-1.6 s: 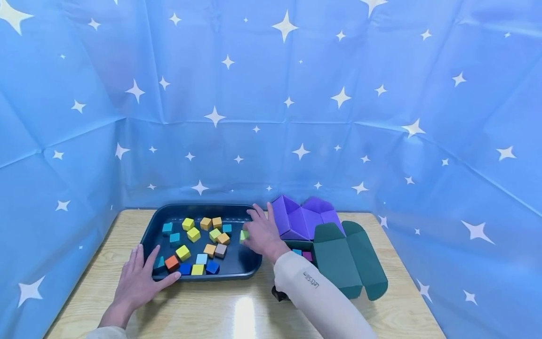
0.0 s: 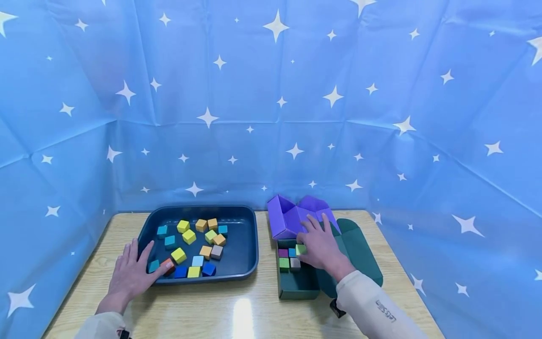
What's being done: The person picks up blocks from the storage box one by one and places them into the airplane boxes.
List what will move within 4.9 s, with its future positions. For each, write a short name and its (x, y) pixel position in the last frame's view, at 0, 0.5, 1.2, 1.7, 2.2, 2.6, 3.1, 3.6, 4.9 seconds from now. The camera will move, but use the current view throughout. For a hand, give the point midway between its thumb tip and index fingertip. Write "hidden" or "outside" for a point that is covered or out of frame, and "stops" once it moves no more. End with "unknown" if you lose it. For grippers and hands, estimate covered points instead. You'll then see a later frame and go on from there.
light green block: (301, 250) (302, 259) (302, 263) stops
right hand: (305, 252) (308, 259) (310, 260) (310, 256) (290, 249) (246, 247) (226, 249) (220, 250) (224, 248)

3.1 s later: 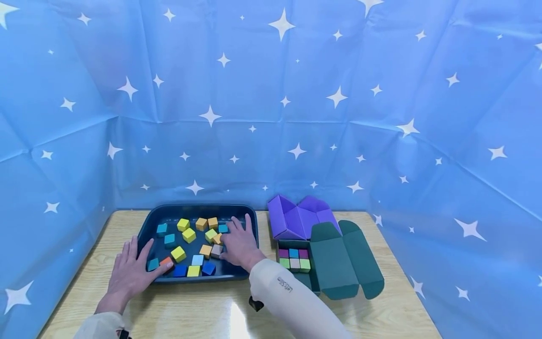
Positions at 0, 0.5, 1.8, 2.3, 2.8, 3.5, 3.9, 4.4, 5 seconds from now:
gray block: (217, 251) (215, 252) (217, 247) (224, 243) (250, 240) (283, 249) (287, 261) (285, 271) (284, 272)
right hand: (226, 249) (221, 250) (225, 248) (232, 245) (257, 245) (290, 254) (295, 264) (293, 276) (294, 272)

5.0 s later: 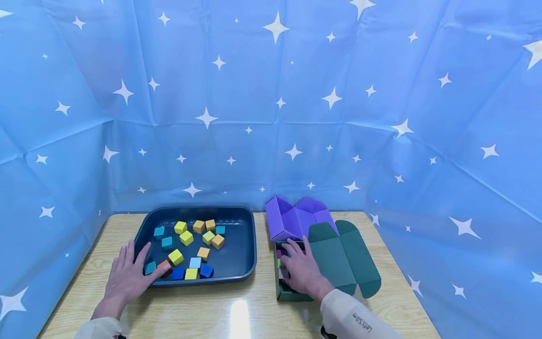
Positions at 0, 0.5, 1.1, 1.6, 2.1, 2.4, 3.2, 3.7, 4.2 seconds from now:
dark blue block: (207, 271) (207, 271) (207, 271) (207, 271) (205, 270) (205, 270) (206, 268) (212, 256) (232, 251)
right hand: (291, 273) (289, 269) (241, 256) (215, 268) (212, 274) (212, 273) (216, 271) (219, 259) (239, 251)

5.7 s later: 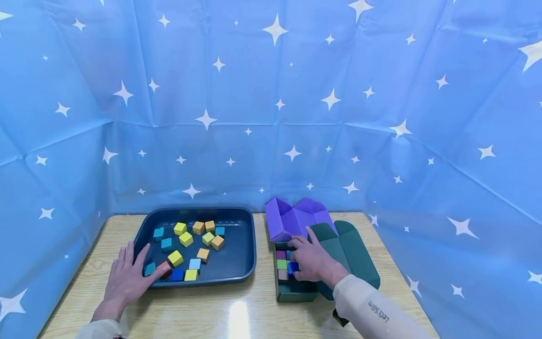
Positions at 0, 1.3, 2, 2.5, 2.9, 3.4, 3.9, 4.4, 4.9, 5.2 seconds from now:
orange block: (203, 254) (203, 254) (203, 254) (203, 254) (203, 254) (203, 254) (203, 254) (202, 254) (205, 247) (212, 245)
right hand: (300, 270) (301, 275) (301, 274) (277, 261) (234, 259) (213, 255) (210, 254) (209, 255) (213, 247) (219, 246)

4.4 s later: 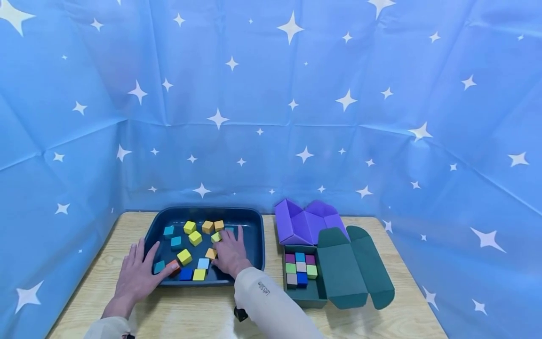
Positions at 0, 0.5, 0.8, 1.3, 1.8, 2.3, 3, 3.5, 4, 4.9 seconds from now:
orange block: (211, 254) (214, 248) (221, 246) (249, 254) (285, 258) (309, 269) (312, 277) (312, 278) (312, 279) hidden
right hand: (218, 256) (222, 248) (228, 247) (255, 254) (291, 259) (314, 270) (321, 278) (322, 278) (321, 274) (258, 260)

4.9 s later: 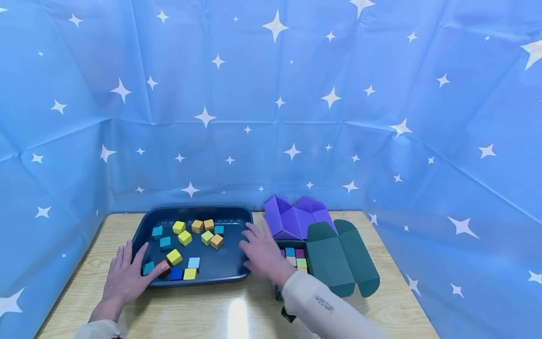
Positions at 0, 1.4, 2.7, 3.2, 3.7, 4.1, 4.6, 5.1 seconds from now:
light blue block: (194, 263) (193, 264) (223, 250) (261, 248) (283, 255) (288, 270) (284, 277) (283, 280)
right hand: (249, 257) (201, 263) (228, 253) (267, 249) (289, 257) (295, 272) (290, 279) (289, 283)

